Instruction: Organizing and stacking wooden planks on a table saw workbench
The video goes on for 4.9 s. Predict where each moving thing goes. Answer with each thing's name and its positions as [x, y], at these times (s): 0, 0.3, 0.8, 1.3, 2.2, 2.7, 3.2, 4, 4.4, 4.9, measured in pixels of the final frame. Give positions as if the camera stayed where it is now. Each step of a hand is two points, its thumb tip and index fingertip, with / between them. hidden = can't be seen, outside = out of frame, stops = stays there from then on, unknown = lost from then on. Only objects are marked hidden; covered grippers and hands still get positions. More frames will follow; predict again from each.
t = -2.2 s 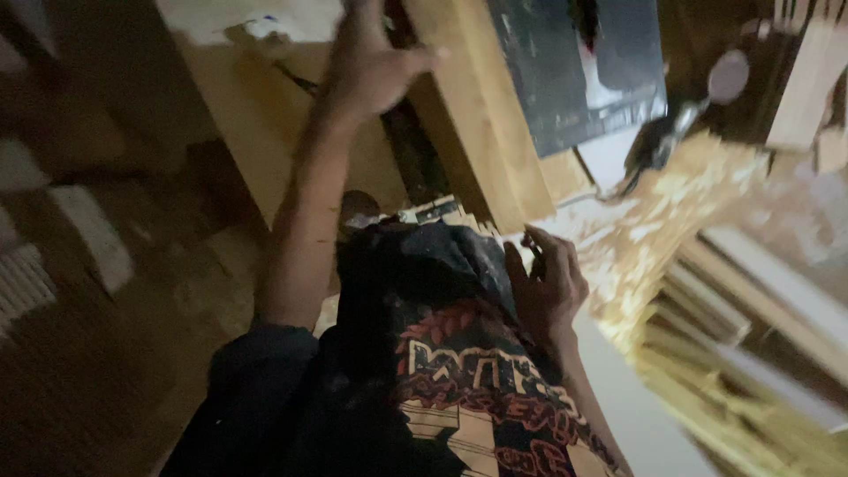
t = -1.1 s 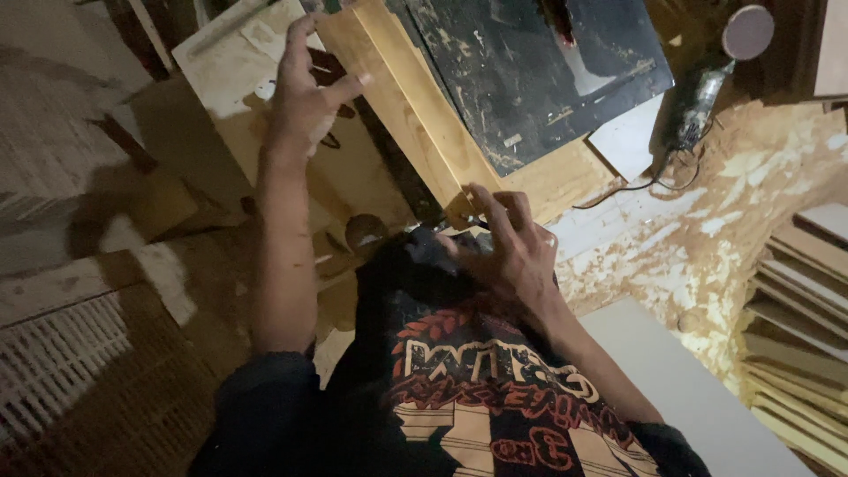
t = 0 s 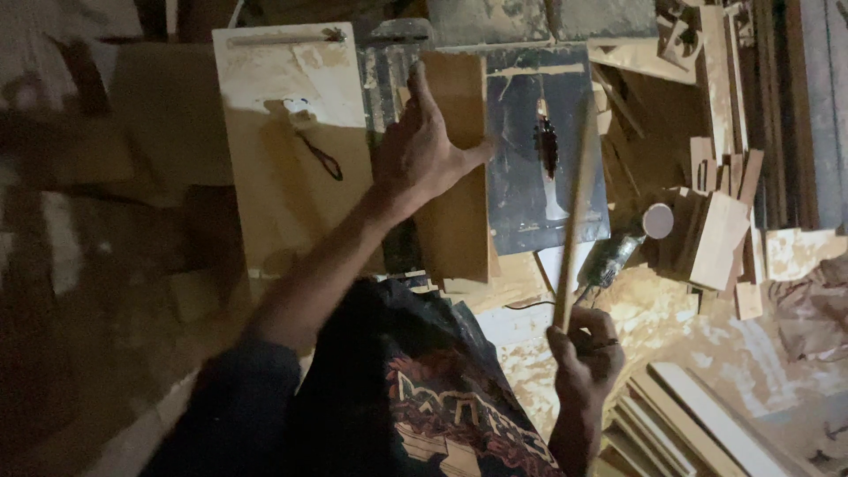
narrow wooden strip: [576, 212] [471, 177] [451, 156] [449, 153] [433, 168] [434, 173] [434, 178] [440, 172] [518, 186] [560, 249]
wide wooden plank: [453, 170] [466, 173] [466, 173] [466, 173] [466, 173] [466, 173] [466, 173] [466, 173] [449, 186] [445, 180]
black pen: [603, 347] hidden hidden hidden [473, 290] [487, 284] [483, 287] [485, 267] [537, 303] [590, 338]
left hand: [501, 143]/[416, 61] [427, 144]/[405, 112] [442, 156]/[418, 135] [440, 149]/[419, 132] [427, 113]/[411, 71] unknown
right hand: [555, 331]/[566, 324] [484, 281]/[504, 267] [455, 268]/[474, 238] [458, 270]/[468, 240] [463, 279]/[475, 262] [474, 269]/[478, 264] [468, 274]/[475, 267] [469, 275]/[473, 254] [515, 277]/[526, 261] [551, 345]/[553, 330]

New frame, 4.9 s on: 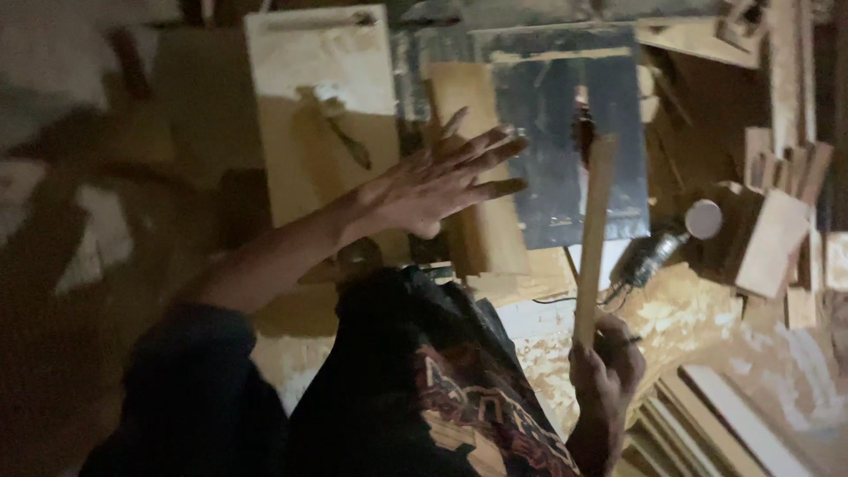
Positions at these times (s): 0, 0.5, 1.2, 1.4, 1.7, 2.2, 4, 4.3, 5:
narrow wooden strip: [595, 245] [467, 206] [326, 163] [426, 142] [470, 137] [473, 140] hidden hidden [652, 230]
wide wooden plank: [477, 170] [498, 162] [498, 162] [498, 162] [498, 162] [498, 162] [498, 162] [498, 162] [487, 166]
black pen: [623, 341] [516, 302] [385, 256] [432, 266] [502, 241] [496, 235] [496, 282] [495, 266] [644, 340]
left hand: [444, 216]/[523, 182] [403, 163]/[411, 110] [335, 178]/[333, 166] [417, 177]/[436, 163] [452, 120]/[423, 81] [458, 127]/[438, 94] unknown

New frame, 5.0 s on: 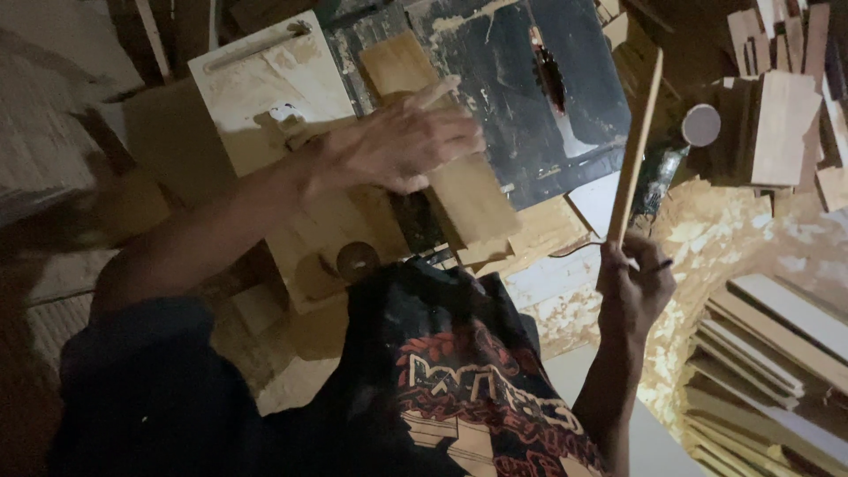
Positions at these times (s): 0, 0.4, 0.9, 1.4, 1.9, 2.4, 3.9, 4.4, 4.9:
narrow wooden strip: [636, 152] [636, 142] [454, 123] [442, 122] [443, 118] [445, 111] [441, 126] [453, 147] [488, 136]
wide wooden plank: [441, 139] [441, 120] [398, 113] stops
black pen: [657, 266] [639, 271] hidden hidden hidden hidden [472, 231] [501, 251] [570, 240]
left hand: [431, 180]/[480, 141] [479, 93]/[371, 25] [406, 106]/[378, 80] [430, 113]/[389, 81] [429, 110]/[403, 83] [423, 84]/[395, 54] unknown
right hand: [612, 245]/[615, 241] [599, 249]/[613, 238] [472, 213]/[476, 195] [459, 212]/[475, 196] [454, 211]/[474, 190] [461, 211]/[467, 195] [466, 233]/[472, 198] [492, 244]/[490, 223] [541, 239]/[539, 222]

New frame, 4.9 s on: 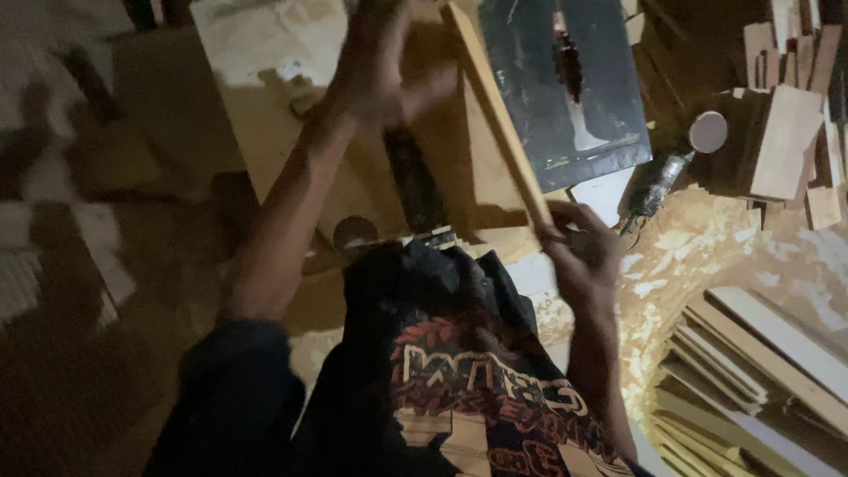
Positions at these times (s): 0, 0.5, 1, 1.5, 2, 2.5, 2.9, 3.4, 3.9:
narrow wooden strip: [498, 117] [556, 203] [597, 182] [523, 85] [451, 94] [446, 83] [443, 83] [444, 81] [450, 98]
wide wooden plank: [485, 133] [469, 108] [496, 32] [441, 89] [423, 103] [462, 85] stops
black pen: [570, 231] [592, 277] [623, 265] hidden hidden hidden hidden hidden hidden
left hand: [454, 106]/[461, 27] [457, 179]/[527, 137] outside/[555, 6] [386, 54]/[385, 51] [389, 83]/[361, 73] [418, 84]/[390, 67] [424, 84]/[390, 70] [419, 80]/[378, 52] [423, 69]/[384, 12]
right hand: [541, 227]/[541, 210] [564, 276]/[556, 277] [585, 267]/[580, 258] [534, 233]/[518, 206] [503, 194]/[503, 158] [486, 177]/[495, 146] [496, 185]/[501, 148] [497, 178]/[506, 159] [511, 204]/[523, 184]

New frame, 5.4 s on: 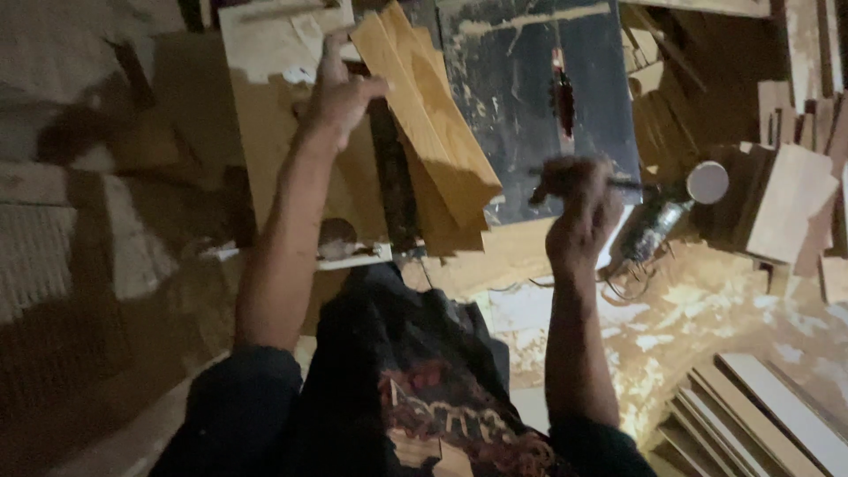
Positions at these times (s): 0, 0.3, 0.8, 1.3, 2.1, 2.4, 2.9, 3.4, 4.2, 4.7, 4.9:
narrow wooden strip: [411, 122] [408, 141] [414, 136] [407, 133] [335, 150] [331, 165] [331, 180] [362, 251] [316, 173] [350, 170] [353, 175]
wide wooden plank: [444, 109] [444, 109] [444, 109] [444, 109] [431, 131] [433, 140] [516, 162] [528, 195] [518, 161] stops
black pen: [590, 178] [450, 30] [436, 14] [528, 259] [528, 217] [528, 232] [577, 284] [577, 257] [569, 257] [479, 269] [455, 225]
left hand: [387, 85]/[361, 36] [381, 92]/[356, 40] [391, 96]/[364, 40] [383, 97]/[361, 45] [331, 97]/[323, 96] [329, 111]/[332, 115] [320, 99]/[345, 105] [313, 180]/[352, 184] [324, 155]/[308, 153] [368, 149]/[342, 135] [363, 151]/[333, 132]
right hand: [583, 167]/[538, 172] [443, 29]/[424, 23] [413, 7]/[392, 10] [505, 256]/[492, 248] [497, 210]/[494, 216] [497, 225]/[493, 229] [551, 266]/[541, 269] [559, 247]/[555, 248] [552, 247]/[552, 235] [473, 253]/[467, 241] [432, 217]/[453, 182]

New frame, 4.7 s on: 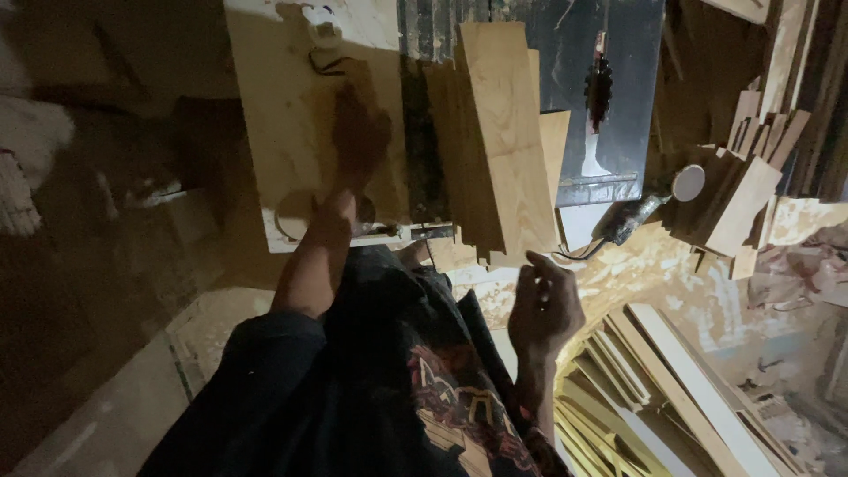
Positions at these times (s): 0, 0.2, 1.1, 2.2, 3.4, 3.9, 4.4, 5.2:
narrow wooden strip: [360, 133] [364, 139] [409, 155] [404, 175] [511, 111] [513, 104] [499, 109] [643, 133]
wide wooden plank: [510, 139] [510, 139] [510, 139] [510, 139] [510, 139] [533, 99] [533, 115] [717, 224]
black pen: [543, 285] [531, 243] [589, 227] [433, 239] hidden hidden hidden hidden
left hand: [384, 111]/[353, 88] [377, 112]/[344, 84] [415, 119]/[386, 93] [372, 102]/[344, 99] [488, 85]/[461, 48] [499, 83]/[479, 46] [487, 80]/[469, 47] [663, 194]/[713, 196]
right hand: [536, 266]/[534, 256] [501, 228]/[536, 200] [513, 240]/[536, 219] [418, 263]/[432, 224] [499, 231]/[520, 189] [513, 220]/[527, 180] [523, 226]/[544, 197] [643, 304]/[669, 299]

